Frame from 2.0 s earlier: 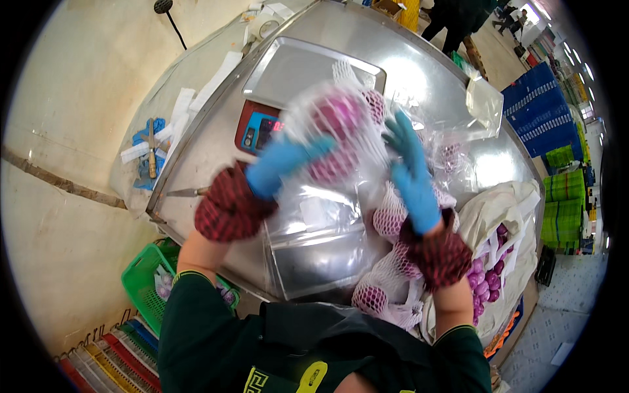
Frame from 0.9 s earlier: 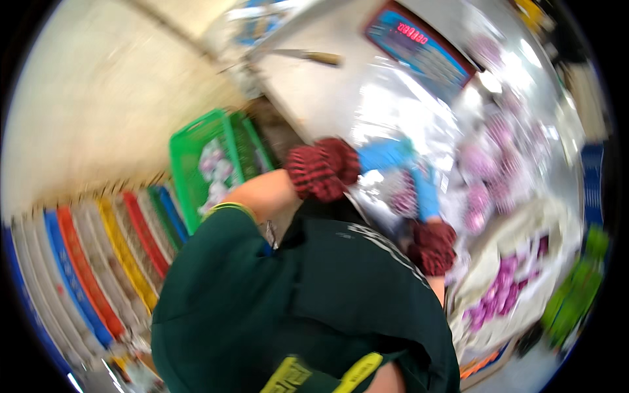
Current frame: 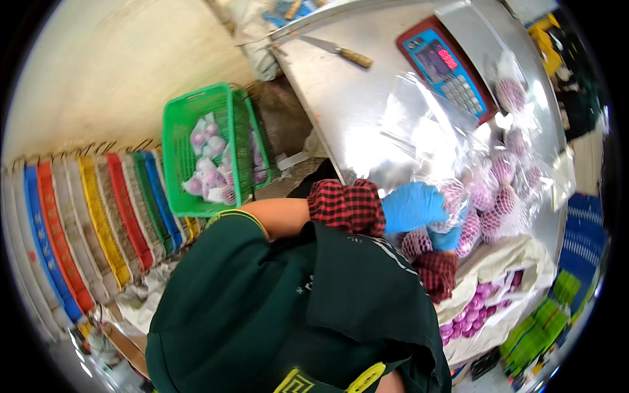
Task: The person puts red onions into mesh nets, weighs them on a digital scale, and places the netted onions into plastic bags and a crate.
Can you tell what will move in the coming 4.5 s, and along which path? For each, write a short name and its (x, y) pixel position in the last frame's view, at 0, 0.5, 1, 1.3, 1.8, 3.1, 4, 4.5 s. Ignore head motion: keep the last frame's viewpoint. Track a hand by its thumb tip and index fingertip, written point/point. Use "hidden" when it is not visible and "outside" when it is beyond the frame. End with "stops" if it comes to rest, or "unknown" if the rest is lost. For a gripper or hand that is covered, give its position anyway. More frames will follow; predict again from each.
green plastic crate: (204, 149) (204, 149) (210, 154) (213, 154) (210, 141) (237, 119) stops
red onions in white mesh net: (447, 201) (425, 181) hidden hidden hidden hidden hidden hidden
red onions in white mesh net: hidden hidden hidden hidden hidden (526, 231) (505, 215) (407, 201)
clear plastic bag: (444, 196) (413, 197) hidden hidden hidden hidden hidden hidden
clear plastic bag: hidden hidden hidden hidden hidden (443, 191) (397, 183) (380, 190)
left hand: (434, 222)/(444, 220) (470, 185)/(468, 177) (190, 203)/(191, 201) (194, 215)/(198, 212) (210, 199)/(217, 198) (440, 192)/(454, 163) (413, 187)/(415, 180) (406, 161)/(405, 160)
right hand: (458, 202)/(446, 189) (480, 217)/(481, 203) (298, 149)/(305, 126) (237, 150)/(247, 141) (238, 132)/(242, 132) (459, 216)/(472, 203) (507, 218)/(514, 211) (411, 198)/(427, 184)

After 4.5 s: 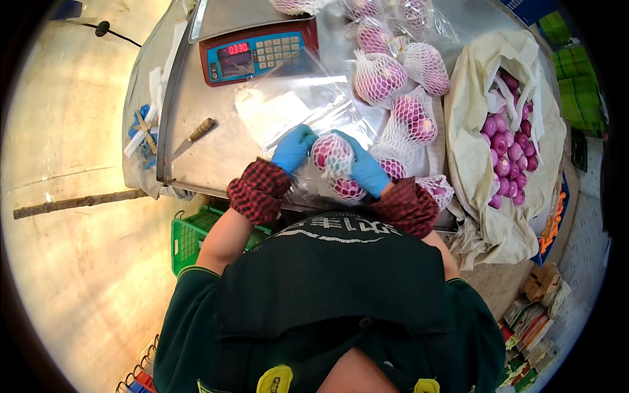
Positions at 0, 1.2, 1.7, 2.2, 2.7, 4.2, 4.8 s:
red onions in white mesh net: (336, 165) (347, 71) hidden hidden hidden hidden hidden
red onions in white mesh net: (413, 118) (413, 118) (409, 118) (397, 134) (327, 151) hidden hidden
red onion in white mesh net: (298, 5) (298, 5) (298, 5) (298, 5) (298, 5) outside (333, 156)
clear plastic bag: (319, 177) (347, 68) hidden hidden hidden hidden hidden
clear plastic bag: hidden (312, 147) (312, 147) (330, 171) (318, 147) hidden hidden
clear plastic bag: hidden hidden hidden hidden hidden (316, 112) (310, 164)
left hand: (310, 138)/(310, 137) (355, 19)/(352, 15) outside (324, 157)/(321, 154) (325, 171)/(328, 164) outside (317, 135)/(323, 132)
right hand: (338, 159)/(340, 133) (407, 115)/(402, 95) (412, 121)/(421, 92) (400, 128)/(390, 115) (324, 158)/(334, 133) outside (332, 167)/(338, 138)

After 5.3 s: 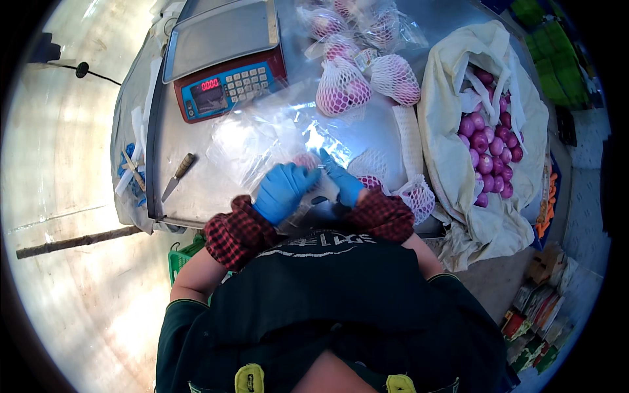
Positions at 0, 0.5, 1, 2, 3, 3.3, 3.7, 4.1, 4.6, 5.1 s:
red onion in white mesh net: (309, 167) (319, 70) hidden hidden hidden hidden hidden hidden hidden hidden
red onions in white mesh net: (395, 79) (395, 79) (399, 79) (320, 162) hidden hidden hidden hidden hidden hidden
red onions in white mesh net: (342, 88) (342, 88) (342, 88) (342, 88) (342, 88) (331, 77) (328, 145) (314, 181) (316, 173) (334, 154)
clear plastic bag: (313, 167) (318, 51) hidden hidden hidden hidden hidden hidden hidden hidden
clear plastic bag: hidden (282, 165) (298, 163) (304, 147) hidden hidden hidden hidden hidden hidden
clear plastic bag: hidden hidden hidden hidden (287, 166) (300, 174) (309, 191) (290, 183) (314, 163) (335, 150)
left hand: (311, 184)/(319, 175) outside (316, 126)/(322, 123) (310, 190)/(320, 179) outside (325, 131)/(324, 123) (308, 184)/(308, 181) (279, 153)/(283, 154) (292, 181)/(297, 173) (317, 182)/(321, 171)
right hand: (319, 163)/(309, 158) (401, 34)/(413, 9) (410, 65)/(399, 62) (338, 143)/(311, 145) (343, 94)/(340, 64) (329, 96)/(321, 63) (327, 151)/(320, 130) (311, 172)/(316, 156) (321, 156)/(305, 152) (352, 147)/(332, 145)

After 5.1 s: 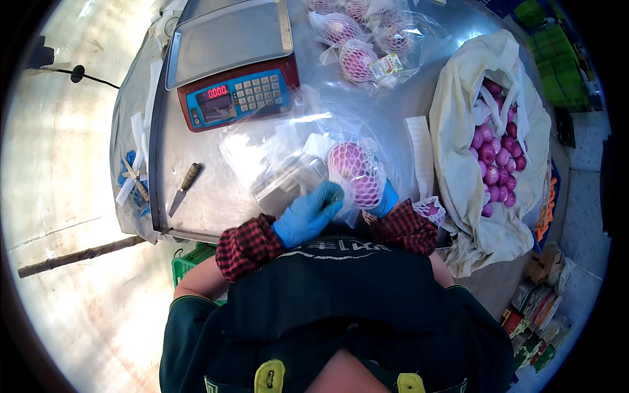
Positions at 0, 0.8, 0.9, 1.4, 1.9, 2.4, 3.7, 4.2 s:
red onion in white mesh net: (387, 196) (387, 196) (385, 202) (338, 201) (408, 170) (320, 191) hidden hidden
red onions in white mesh net: (429, 210) (429, 210) (429, 210) (429, 210) (429, 210) (429, 210) (410, 211) (362, 207)
clear plastic bag: hidden (312, 182) (312, 182) (305, 185) (318, 200) (313, 184) hidden hidden
left hand: (332, 198)/(336, 187) outside outside (312, 192)/(313, 187) (306, 189)/(302, 188) (288, 195)/(290, 192) (337, 169)/(334, 163) (311, 188)/(312, 183)
right hand: (366, 161)/(344, 158) (438, 136)/(459, 105) (386, 207)/(391, 173) (346, 215)/(341, 180) (432, 174)/(403, 156) (317, 201)/(324, 169) (408, 226)/(395, 198) (375, 184)/(352, 178)

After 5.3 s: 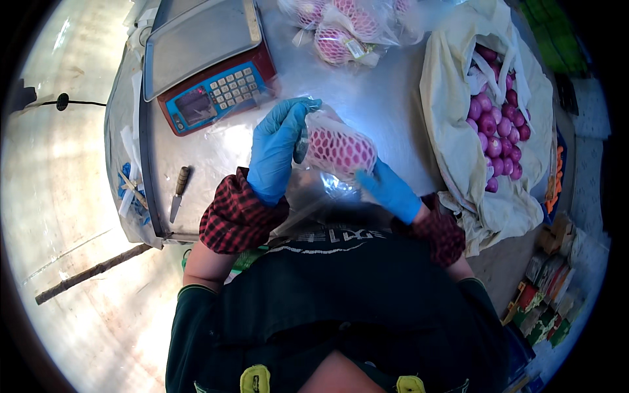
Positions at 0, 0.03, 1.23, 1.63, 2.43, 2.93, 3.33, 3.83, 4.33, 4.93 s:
red onions in white mesh net: (338, 148) (339, 147) outside outside hidden hidden hidden hidden hidden hidden
white mesh net sleeve: (417, 127) (417, 127) (417, 127) (355, 54) (455, 226) (502, 213) (502, 175) (507, 174) (505, 132) (503, 133)
red onion: hidden hidden hidden hidden hidden (485, 164) (472, 156) (500, 177) (486, 140) (478, 143)
red onion: hidden hidden hidden hidden hidden (482, 142) (482, 142) (482, 142) (470, 107) (466, 103)
clear plastic bag: (332, 157) (334, 154) outside outside hidden hidden hidden hidden hidden hidden
right hand: (355, 167)/(348, 151) (354, 172)/(351, 151) (371, 49)/(395, 27) (350, 86)/(365, 69) (491, 184)/(490, 175) (509, 203)/(508, 194) (493, 165)/(492, 156) (516, 172)/(509, 165) (480, 113)/(481, 101) (483, 113)/(485, 101)

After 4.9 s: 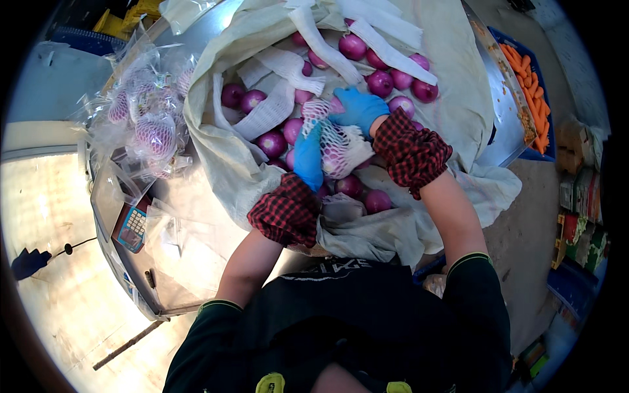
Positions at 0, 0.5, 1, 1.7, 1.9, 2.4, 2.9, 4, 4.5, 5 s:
white mesh net sleeve: (337, 142) (353, 214) (391, 133) (333, 241) (307, 269) (243, 277) (241, 275) (219, 270) (207, 266) (169, 265)
red onion: (334, 162) (331, 233) (316, 244) (295, 260) (273, 287) (238, 307) (245, 300) (226, 284) (216, 283) hidden
red onion: (316, 114) (368, 216) (393, 126) (327, 238) (303, 263) (258, 264) (261, 259) (233, 251) hidden hidden
red onion: (372, 111) (372, 111) (369, 107) (367, 220) (340, 255) (246, 243) (226, 252) (208, 252) (196, 248) hidden
clear plastic bag: (191, 258) (191, 258) (191, 258) (191, 258) (191, 258) (191, 258) (202, 266) (181, 244) (182, 247) (173, 262)
left hand: (315, 127)/(321, 119) (343, 184)/(358, 179) (388, 111)/(398, 113) (326, 213)/(343, 209) (292, 248)/(314, 235) (224, 270)/(240, 253) (213, 265)/(209, 261) (194, 257)/(188, 251) (197, 275)/(196, 268) (156, 259)/(156, 253)
right hand: (331, 117)/(338, 94) (368, 188)/(362, 187) (401, 111)/(404, 96) (352, 209)/(335, 210) (328, 243)/(315, 247) (262, 231)/(246, 217) (242, 251)/(231, 260) (206, 246)/(204, 246) (191, 242)/(193, 243) (175, 260)/(176, 246)

